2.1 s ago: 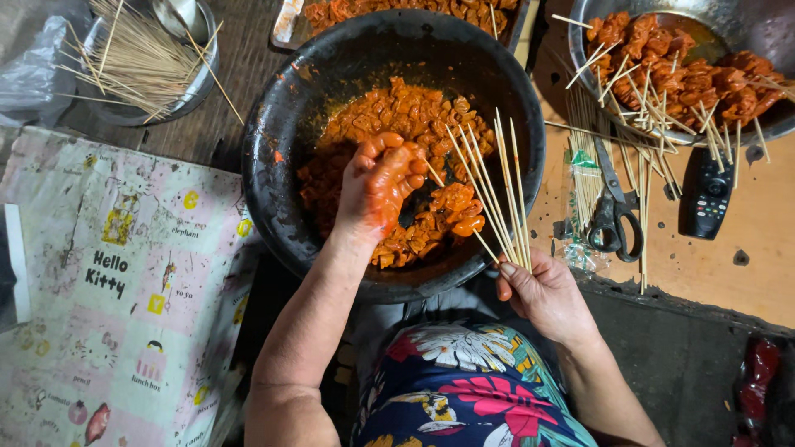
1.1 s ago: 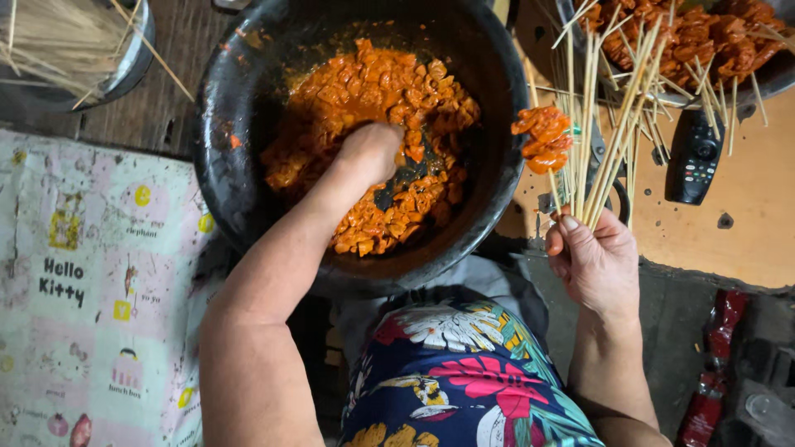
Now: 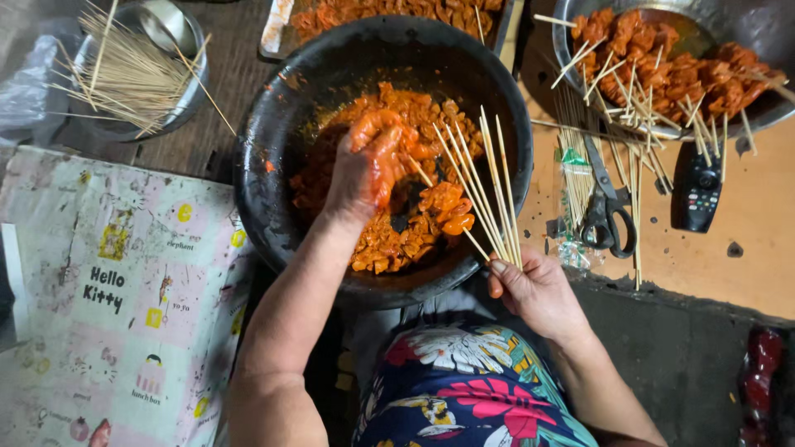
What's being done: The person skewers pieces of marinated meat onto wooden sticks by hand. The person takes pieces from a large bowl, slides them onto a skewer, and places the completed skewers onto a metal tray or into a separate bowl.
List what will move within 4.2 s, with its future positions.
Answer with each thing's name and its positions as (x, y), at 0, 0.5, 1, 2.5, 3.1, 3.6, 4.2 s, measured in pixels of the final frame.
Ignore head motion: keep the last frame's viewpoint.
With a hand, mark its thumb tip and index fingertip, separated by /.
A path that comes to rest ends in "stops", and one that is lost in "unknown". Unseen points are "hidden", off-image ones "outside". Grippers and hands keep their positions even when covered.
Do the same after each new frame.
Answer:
bundle of bare wooden skewers: (491, 196) (483, 196) (471, 204) (498, 191) (495, 191) (488, 201) (481, 194)
wooden skewer for marinated meat: (448, 209) (440, 211) (431, 220) (452, 197) (452, 205) (450, 219) (439, 213)
handful of orange marinated meat: (389, 137) (387, 148) (387, 170) (423, 153) (402, 163) (390, 176) (419, 193)
left hand: (395, 129)/(398, 119) (386, 143)/(390, 130) (392, 176)/(395, 154) (421, 147)/(424, 138) (394, 153)/(403, 143) (395, 192)/(408, 166) (421, 196)/(437, 182)
right hand: (497, 262)/(493, 276) (490, 264)/(483, 272) (480, 270)/(473, 277) (499, 261)/(492, 263) (499, 260)/(490, 265) (508, 261)/(515, 281) (497, 263)/(496, 279)

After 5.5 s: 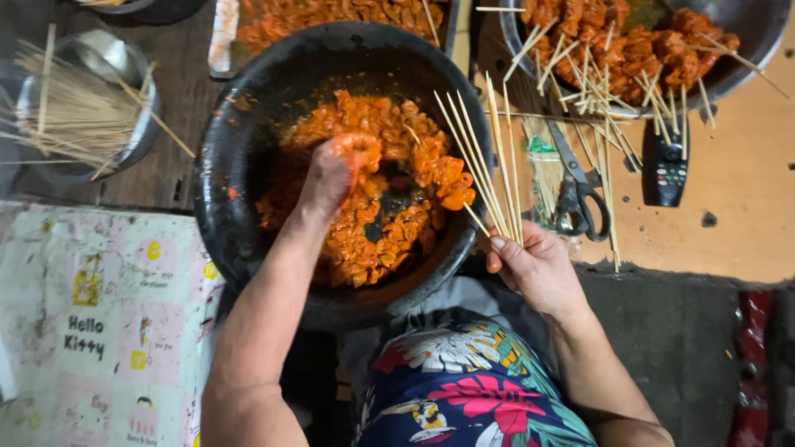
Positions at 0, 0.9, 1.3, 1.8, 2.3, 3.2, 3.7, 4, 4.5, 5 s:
bundle of bare wooden skewers: (488, 164) (445, 188) (434, 189) (428, 185) (419, 179) (444, 183) (418, 175) (410, 177) (409, 189) outside
wooden skewer for marinated meat: (445, 178) (397, 205) (392, 213) (385, 206) (374, 201) (386, 202) (373, 193) (357, 191) (373, 209) outside
handful of orange marinated meat: (363, 153) (337, 162) (346, 175) (363, 176) (351, 166) (330, 162) (350, 162) hidden hidden hidden
left hand: (373, 155)/(378, 149) (343, 156)/(344, 141) (352, 175)/(349, 158) (375, 188)/(371, 152) (366, 182)/(354, 148) (326, 157)/(316, 136) (357, 162)/(367, 155) (340, 166)/(349, 162) (355, 179)/(359, 164) (377, 184)/(370, 158)
right hand: (498, 239)/(491, 242) (464, 258)/(455, 261) (450, 262)/(443, 265) (444, 258)/(436, 261) (430, 258)/(423, 258) (456, 255)/(448, 251) (427, 255)/(422, 252) (418, 257)/(414, 256) (433, 271)/(424, 266) outside

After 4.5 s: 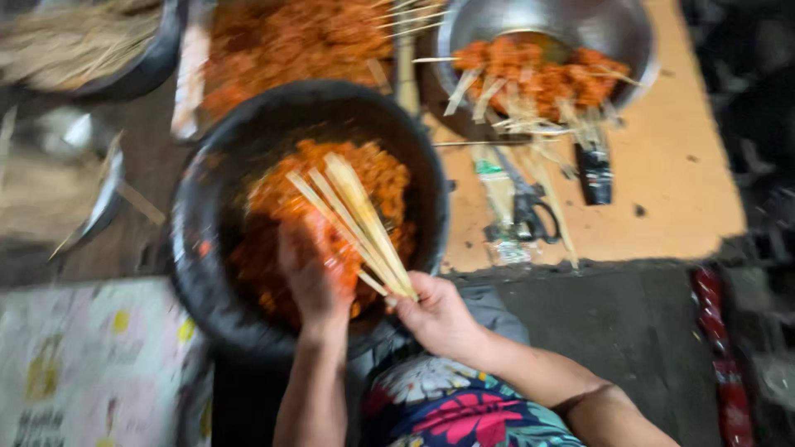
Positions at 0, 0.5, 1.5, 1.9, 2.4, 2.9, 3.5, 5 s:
bundle of bare wooden skewers: (365, 227) (685, 50) (596, 154) (571, 183) (491, 214) (460, 211) (397, 229) (467, 198)
wooden skewer for marinated meat: (333, 248) (631, 24) (579, 72) hidden hidden hidden hidden hidden
wooden skewer for marinated meat: hidden hidden hidden hidden (448, 221) (415, 224) (359, 248) (415, 209)
handful of orange marinated meat: hidden hidden hidden hidden hidden (322, 203) (253, 213) hidden
left hand: (313, 222)/(315, 210) (335, 228)/(327, 206) (290, 221)/(293, 203) (314, 198)/(321, 198) (330, 235)/(332, 233) (327, 210)/(328, 204) (258, 212)/(257, 192) (352, 225)/(360, 216)
right hand: (398, 300)/(389, 296) (663, 125)/(656, 121) unknown

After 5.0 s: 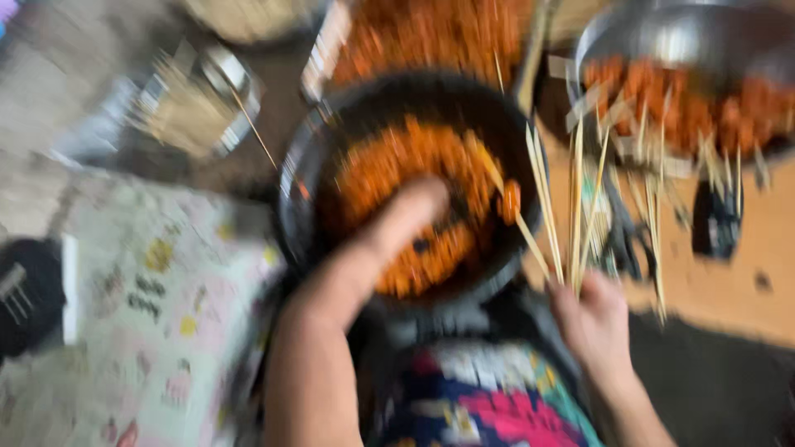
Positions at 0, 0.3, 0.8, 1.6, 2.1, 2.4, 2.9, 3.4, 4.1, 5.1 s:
bundle of bare wooden skewers: (569, 211) (540, 222) (490, 239) (476, 236) (480, 233) (520, 219) (506, 228) (479, 239) (461, 234) (504, 236)
wooden skewer for marinated meat: (513, 209) (489, 220) (448, 246) (434, 239) (428, 235) (460, 219) (448, 227) (426, 243) (408, 240) (438, 230)
handful of orange marinated meat: hidden (398, 194) (385, 184) (414, 209) hidden hidden hidden hidden hidden hidden
handful of orange marinated meat: hidden hidden hidden hidden hidden hidden (358, 176) (373, 194) (377, 221) (351, 209)
left hand: (441, 213)/(450, 208) (399, 198)/(407, 185) (386, 180)/(389, 166) (388, 210)/(423, 195) (333, 182)/(330, 160) (323, 197)/(327, 184) (361, 188)/(367, 179) (364, 182)/(365, 172) (372, 210)/(371, 211) (361, 203)/(362, 202)
right hand: (554, 287)/(551, 289) (529, 290)/(525, 278) (499, 302)/(491, 293) (485, 302)/(477, 291) (492, 299)/(484, 291) (508, 290)/(503, 285) (501, 295)/(496, 288) (485, 304)/(481, 293) (467, 302)/(462, 292) (501, 304)/(498, 292)

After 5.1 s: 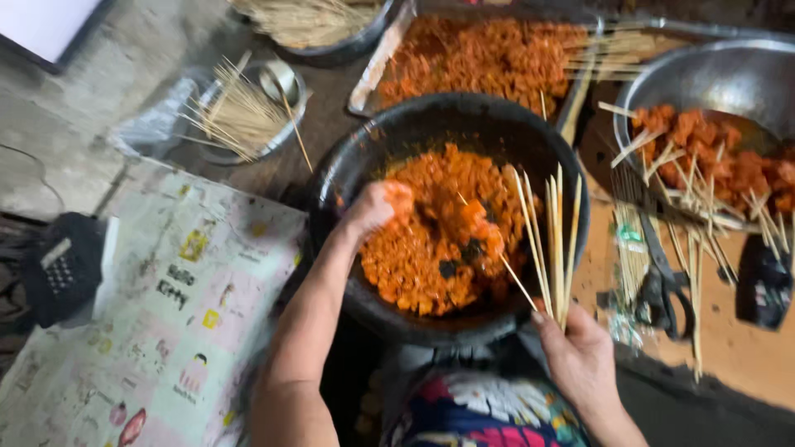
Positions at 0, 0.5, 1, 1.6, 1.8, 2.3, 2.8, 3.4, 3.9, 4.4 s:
bundle of bare wooden skewers: (553, 248) (521, 251) (508, 248) (500, 242) (499, 236) (516, 237) (600, 229) (619, 228) (589, 239) (556, 252)
wooden skewer for marinated meat: (484, 233) (460, 237) (448, 234) (445, 238) (442, 235) (458, 239) (523, 212) (543, 212) (516, 222) (488, 239)
handful of orange marinated meat: (396, 201) (420, 189) (411, 199) (418, 213) (416, 203) (435, 209) hidden hidden hidden hidden
left hand: (407, 196)/(408, 196) (415, 180)/(417, 168) (416, 189)/(417, 178) (417, 207)/(416, 186) (399, 208)/(407, 176) (441, 202)/(444, 194) (395, 191)/(401, 189) (420, 195)/(426, 190) (450, 181)/(452, 170) (442, 178)/(447, 165)
right hand: (540, 316)/(539, 303) (519, 315)/(515, 305) (507, 313)/(504, 306) (499, 309)/(498, 301) (496, 311)/(494, 301) (502, 312)/(499, 302) (557, 299)/(557, 289) (571, 295)/(571, 287) (559, 308)/(556, 298) (544, 322)/(541, 309)

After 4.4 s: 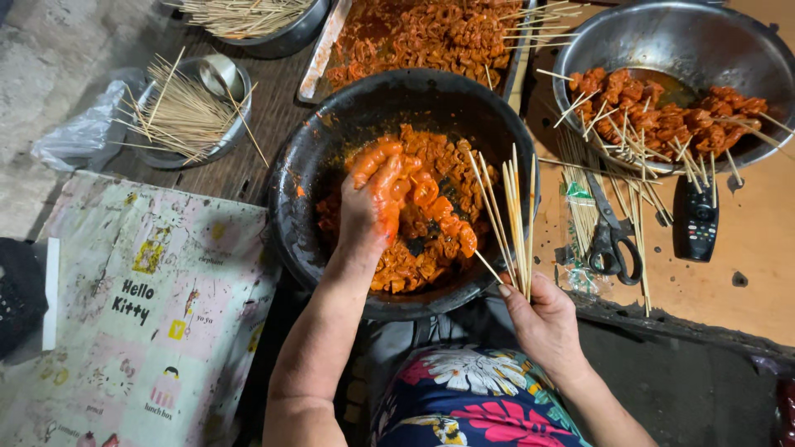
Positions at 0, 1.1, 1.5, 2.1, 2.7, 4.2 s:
bundle of bare wooden skewers: (511, 223) (499, 216) (531, 203) outside outside (607, 233)
wooden skewer for marinated meat: (446, 219) (434, 212) (474, 197) outside (742, 104) (742, 104)
left hand: (393, 161)/(396, 147) (358, 166)/(362, 142) (402, 191)/(399, 174) (404, 194)/(408, 178) (392, 195)/(391, 183) (385, 166)/(396, 146)
right hand: (505, 292)/(502, 281) (493, 280)/(490, 271) (539, 272)/(537, 263) outside outside (580, 299)/(575, 288)

